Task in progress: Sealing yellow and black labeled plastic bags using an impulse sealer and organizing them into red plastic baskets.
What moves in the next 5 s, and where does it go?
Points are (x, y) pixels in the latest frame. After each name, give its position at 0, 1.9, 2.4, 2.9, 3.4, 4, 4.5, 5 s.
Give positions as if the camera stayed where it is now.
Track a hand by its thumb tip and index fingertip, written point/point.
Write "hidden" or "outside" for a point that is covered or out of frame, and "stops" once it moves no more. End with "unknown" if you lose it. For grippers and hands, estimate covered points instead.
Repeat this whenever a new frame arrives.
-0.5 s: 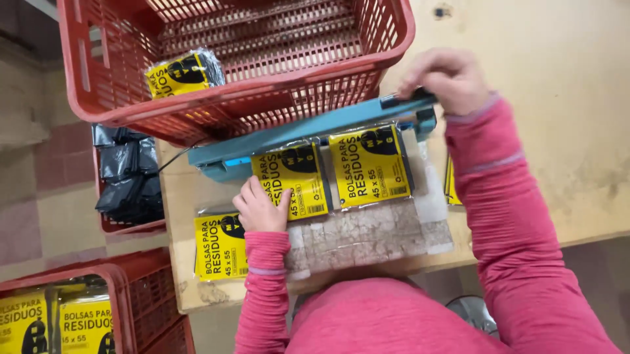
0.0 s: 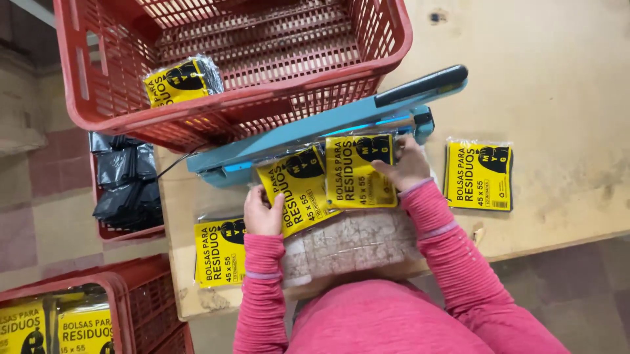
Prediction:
yellow and black bag pack: (361, 172) (470, 180) (486, 186) stops
yellow and black bag pack: (222, 251) (222, 251) (234, 252) (198, 259) (219, 304) (279, 248) (282, 188) (284, 197)
yellow and black bag pack: hidden hidden hidden hidden hidden (372, 209) (371, 173) (368, 180)
left hand: (282, 196)/(266, 187) (201, 276)/(201, 273) (212, 238)/(184, 238) (176, 281)/(161, 275) (132, 337)/(138, 313) (235, 229)/(237, 220) (267, 183)/(240, 169) (318, 204)/(293, 174)
right hand: (375, 163)/(402, 140) (496, 174)/(504, 161) (457, 199)/(463, 192) (238, 269)/(228, 246) (275, 267)/(263, 266) (406, 164)/(400, 164) (378, 160)/(394, 132) (347, 204)/(352, 164)

